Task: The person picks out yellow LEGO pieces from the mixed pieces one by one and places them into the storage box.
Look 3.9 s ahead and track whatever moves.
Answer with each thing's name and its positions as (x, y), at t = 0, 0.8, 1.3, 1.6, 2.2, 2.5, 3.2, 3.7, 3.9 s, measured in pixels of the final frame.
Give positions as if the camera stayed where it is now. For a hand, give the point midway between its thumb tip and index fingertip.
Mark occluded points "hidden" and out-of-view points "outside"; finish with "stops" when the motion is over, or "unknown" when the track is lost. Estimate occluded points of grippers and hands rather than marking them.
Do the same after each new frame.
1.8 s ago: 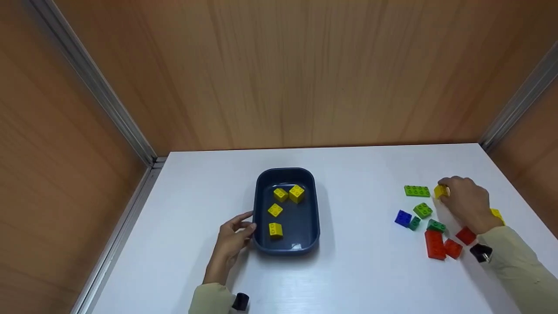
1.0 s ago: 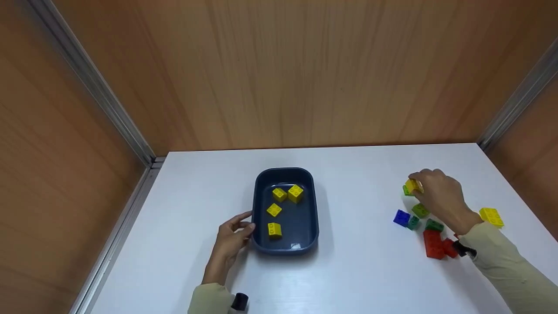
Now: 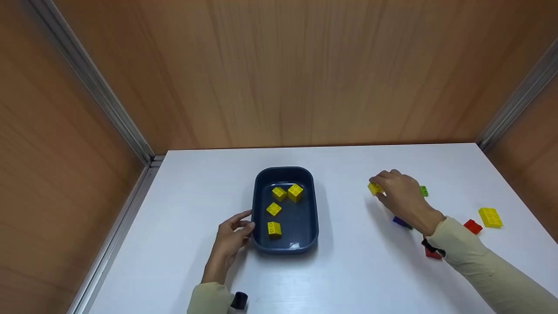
small yellow LEGO brick: (375, 188) (349, 190) (334, 190) (327, 191) (308, 194) (299, 195) (285, 196) (280, 197) (280, 199)
right hand: (371, 189) (345, 191) (330, 191) (322, 191) (303, 193) (293, 195) (281, 197) (274, 199) (274, 199)

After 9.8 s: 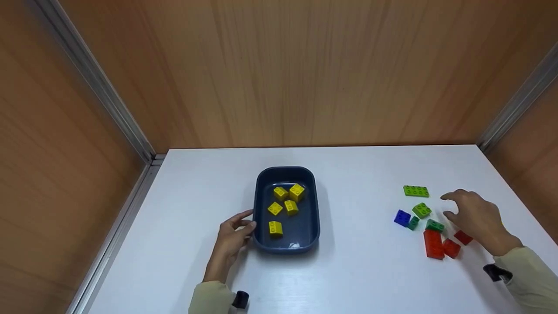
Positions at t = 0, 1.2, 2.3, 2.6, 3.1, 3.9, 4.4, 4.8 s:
larger rectangular yellow LEGO brick: (490, 217) (490, 217) (488, 216) (488, 216) (489, 216) (482, 200) (465, 194) (453, 193)
right hand: (440, 210) (474, 211) (488, 219) (487, 221) (489, 222) (480, 205) (458, 198) (448, 195)

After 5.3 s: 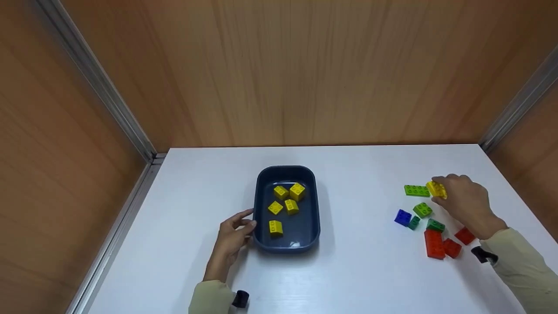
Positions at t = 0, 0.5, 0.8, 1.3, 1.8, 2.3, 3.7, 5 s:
larger rectangular yellow LEGO brick: (436, 189) (420, 189) (411, 189) (393, 191) (372, 192) (357, 194) (308, 200) (291, 216)
right hand: (429, 192) (413, 191) (404, 192) (386, 193) (367, 194) (351, 195) (302, 202) (286, 219)

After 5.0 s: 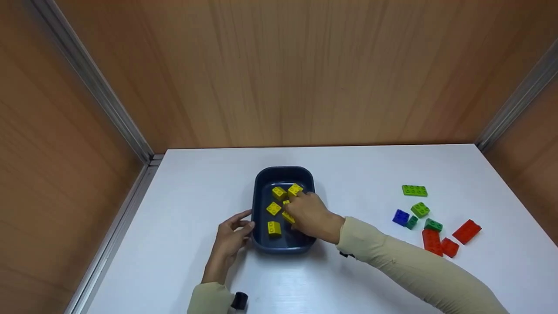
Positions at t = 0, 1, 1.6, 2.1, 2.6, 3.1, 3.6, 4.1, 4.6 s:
right hand: (285, 220) (285, 224) (286, 225) (286, 224) (286, 225) (284, 224) (288, 219) (300, 210) (313, 208)

